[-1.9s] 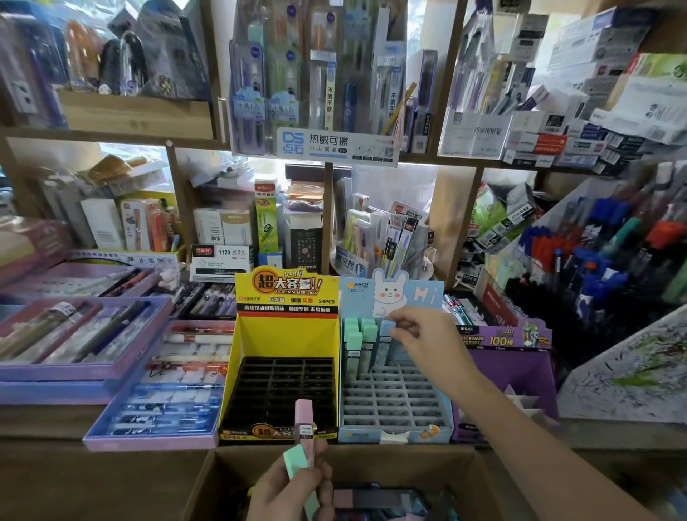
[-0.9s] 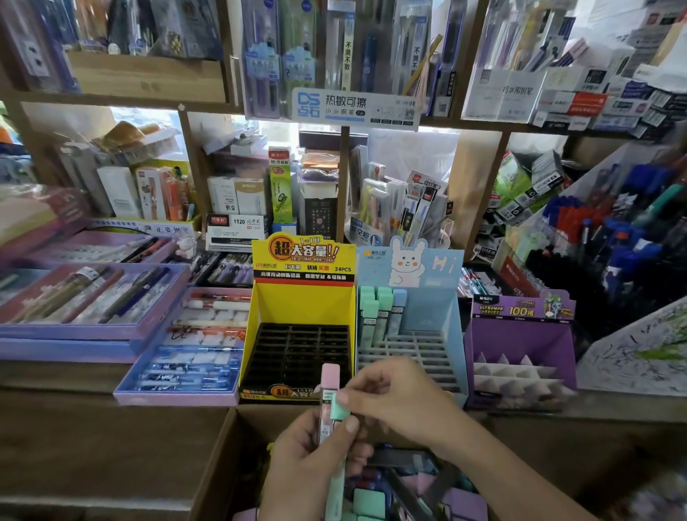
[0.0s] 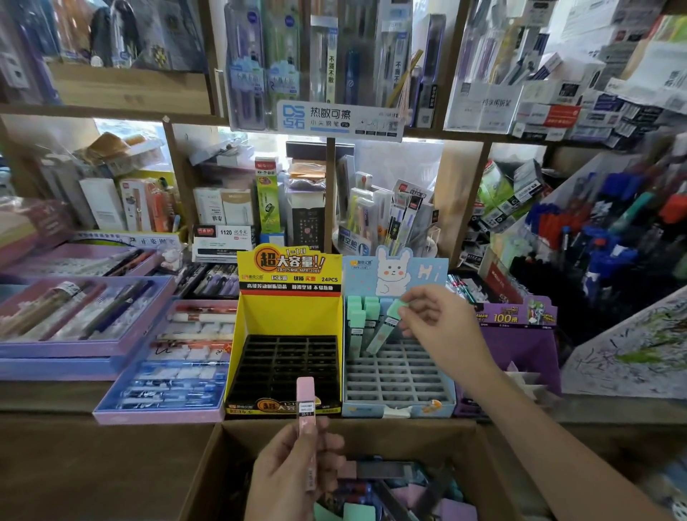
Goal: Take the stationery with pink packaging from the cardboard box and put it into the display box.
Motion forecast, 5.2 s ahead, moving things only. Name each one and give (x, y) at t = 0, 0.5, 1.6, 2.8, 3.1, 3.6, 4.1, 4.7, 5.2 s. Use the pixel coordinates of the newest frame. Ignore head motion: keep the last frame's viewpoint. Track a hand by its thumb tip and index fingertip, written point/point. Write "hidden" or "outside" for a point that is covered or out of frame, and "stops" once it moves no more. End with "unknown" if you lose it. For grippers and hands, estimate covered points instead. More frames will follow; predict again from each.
green pencil lead case: (384, 328) (373, 333) stops
pink pencil lead case: (307, 428) (308, 425) (343, 380) (431, 317) stops
green pencil lead case: hidden hidden hidden hidden hidden hidden (398, 512) (398, 512) (384, 491)
pink pencil lead case: hidden hidden hidden hidden hidden hidden (365, 469) (365, 469) (377, 502)
left hand: (317, 422)/(335, 426) (319, 419)/(338, 425) (346, 376)/(366, 382) (420, 319)/(432, 323) (423, 322)/(426, 325) (424, 330)/(424, 330) (364, 406)/(371, 398) outside/(300, 494) outside/(280, 509)
right hand: (404, 310)/(402, 305) (382, 313)/(378, 308) (407, 486)/(408, 480) (410, 480)/(415, 474) (412, 477)/(416, 474) (408, 479)/(412, 474) (409, 484)/(404, 479) (375, 513)/(376, 461) (381, 518)/(386, 502)

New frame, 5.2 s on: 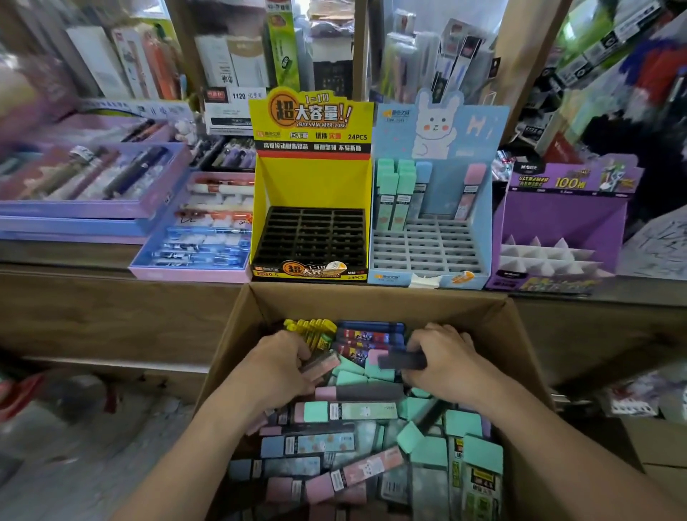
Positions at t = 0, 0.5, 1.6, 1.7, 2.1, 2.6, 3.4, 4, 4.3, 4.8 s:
green pencil lead case: (405, 349) (393, 330) (392, 324) (399, 331) (401, 321) (404, 301) (415, 196) (389, 204) stops
pink pencil lead case: (397, 360) (374, 336) (366, 330) (358, 329) (340, 325) (341, 318) (330, 319) (329, 318) (330, 320) (338, 312)
pink pencil lead case: (319, 368) (334, 351) (344, 333) (338, 333) (321, 315) (329, 309) hidden hidden hidden (326, 282)
pink pencil lead case: hidden (324, 345) (333, 308) hidden hidden hidden (313, 300) (310, 287) stops
left hand: (316, 382)/(308, 357) (329, 365)/(323, 360) (360, 306)/(368, 305) (352, 300)/(363, 300) (337, 294)/(350, 296) (364, 315)/(358, 323) (327, 273)/(349, 299) (326, 274)/(349, 297) (329, 280)/(351, 302) (337, 278)/(352, 287)
right hand: (400, 370)/(405, 359) (382, 344)/(391, 346) (378, 314)/(358, 306) (386, 309)/(362, 311) (390, 310)/(383, 314) (402, 309)/(407, 292) (429, 190)/(427, 184) (397, 201)/(395, 188) (390, 202)/(392, 195) (379, 240)/(376, 243)

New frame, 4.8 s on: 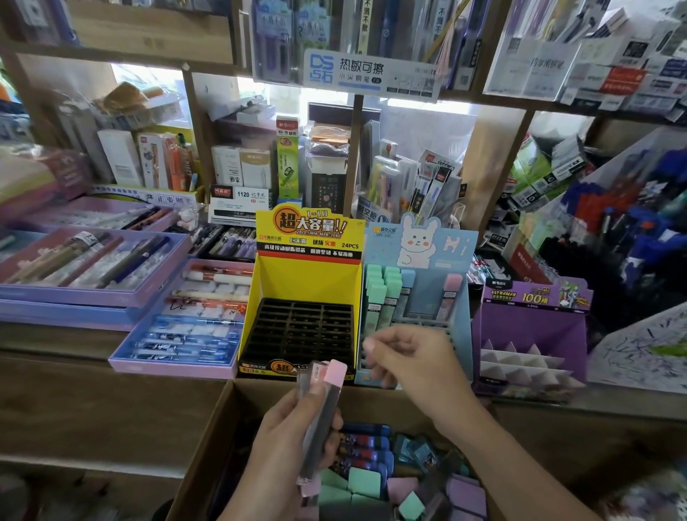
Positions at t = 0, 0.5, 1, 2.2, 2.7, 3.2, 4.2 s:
pink pencil lead case: (324, 417) (347, 410) (368, 392) (441, 288) stops
pink pencil lead case: (316, 387) (325, 396) (329, 402) (318, 404) (318, 403) (320, 402) (339, 399)
pink pencil lead case: (304, 389) (310, 401) (315, 402) (306, 394) (306, 388) (308, 387) (319, 396)
left hand: (327, 385)/(341, 392) (355, 398)/(348, 403) (366, 418)/(350, 414) (329, 387)/(342, 392) (331, 381)/(340, 390) (335, 380)/(340, 393) (348, 390)/(353, 378)
right hand: (368, 344)/(365, 347) (360, 367)/(352, 366) (382, 368)/(377, 355) (445, 271)/(444, 271) (444, 271)/(440, 268) (442, 277)/(443, 276) (356, 349)/(353, 358)

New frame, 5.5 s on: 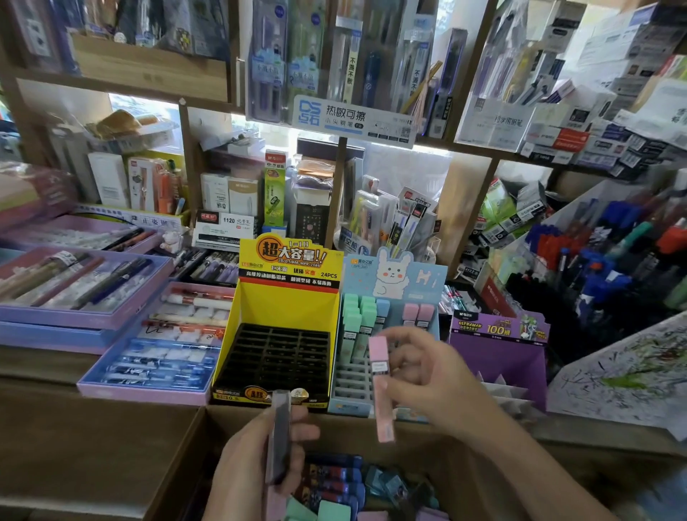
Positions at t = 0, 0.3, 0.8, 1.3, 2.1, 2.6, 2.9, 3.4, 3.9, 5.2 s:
pink pencil lead case: (382, 389) (422, 331) (424, 325) (424, 330) stops
pink pencil lead case: (278, 446) (288, 446) (287, 431) (290, 431) (291, 431) (308, 416) (334, 397) (380, 337) (401, 326) (409, 330)
left hand: (279, 405)/(309, 420) (299, 419)/(312, 415) (295, 416)/(298, 401) (295, 422)/(300, 401) (296, 425)/(302, 401) (311, 430)/(309, 421) (330, 413)/(340, 405) (394, 337)/(390, 325) (406, 312)/(408, 309) (414, 314)/(417, 308)
right hand: (378, 381)/(376, 343) (426, 315)/(424, 293) (424, 304)/(426, 306) (428, 311)/(426, 310) (432, 313)/(428, 313) (438, 309)/(436, 307) (419, 408)/(419, 410) (385, 473)/(388, 469) (389, 465)/(390, 460) (387, 470)/(388, 463)

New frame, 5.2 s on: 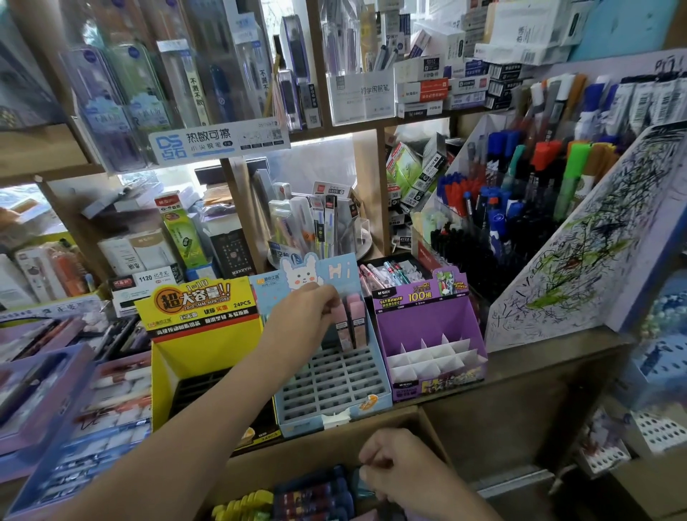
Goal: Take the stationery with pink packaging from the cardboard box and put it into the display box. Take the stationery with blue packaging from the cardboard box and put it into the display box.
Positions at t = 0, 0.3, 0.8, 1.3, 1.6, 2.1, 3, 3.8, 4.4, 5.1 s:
green pencil lead case: hidden hidden outside outside outside outside outside (263, 498) (271, 474) (255, 368)
green pencil lead case: hidden hidden outside outside outside outside outside outside (232, 519) (192, 478)
pink pencil lead case: hidden hidden outside outside outside hidden hidden hidden (281, 487) hidden
pink pencil lead case: hidden hidden hidden hidden hidden hidden outside (264, 502) (240, 496) (201, 463)
left hand: (335, 311)/(336, 304) (317, 322)/(326, 310) outside/(287, 501) outside outside outside outside (301, 499)/(305, 489) (280, 494)/(281, 468) (227, 445)/(255, 448)
right hand: (355, 472)/(358, 463) (361, 474)/(361, 467) outside/(340, 501) outside outside outside outside outside/(271, 503) (303, 464)/(295, 465) (308, 355)/(309, 354)

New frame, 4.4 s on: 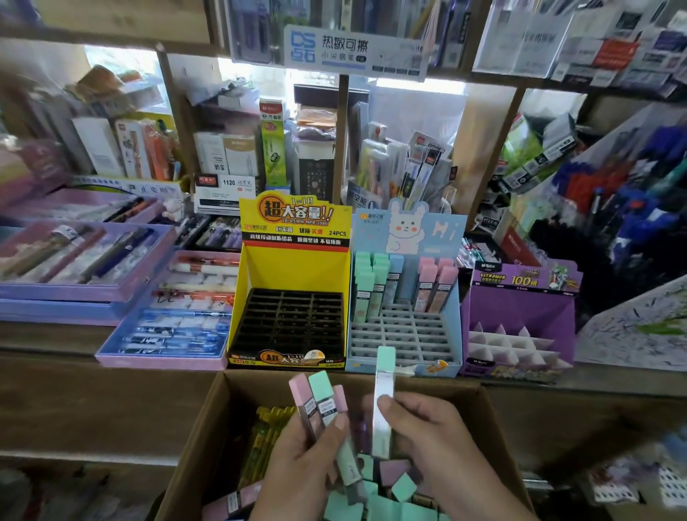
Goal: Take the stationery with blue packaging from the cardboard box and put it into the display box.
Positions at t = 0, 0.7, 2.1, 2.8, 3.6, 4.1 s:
green pencil lead case: (383, 402) (396, 297) (375, 290) stops
green pencil lead case: (334, 428) (307, 379) (313, 384) (338, 368) (382, 299) (361, 308)
pink pencil lead case: (343, 414) hidden (303, 384) (307, 406) (298, 415) (307, 409)
pink pencil lead case: (308, 408) (280, 368) (279, 370) (281, 371) (275, 370) (282, 369)
left hand: (346, 419)/(350, 397) (312, 361)/(326, 371) (310, 358)/(329, 377) (309, 364)/(333, 375) (299, 380)/(321, 389) (309, 374)/(332, 383)
right hand: (374, 401)/(362, 399) (397, 304)/(399, 303) (386, 306)/(387, 306) (350, 349)/(348, 353) (392, 295)/(390, 291) (368, 302)/(366, 300)

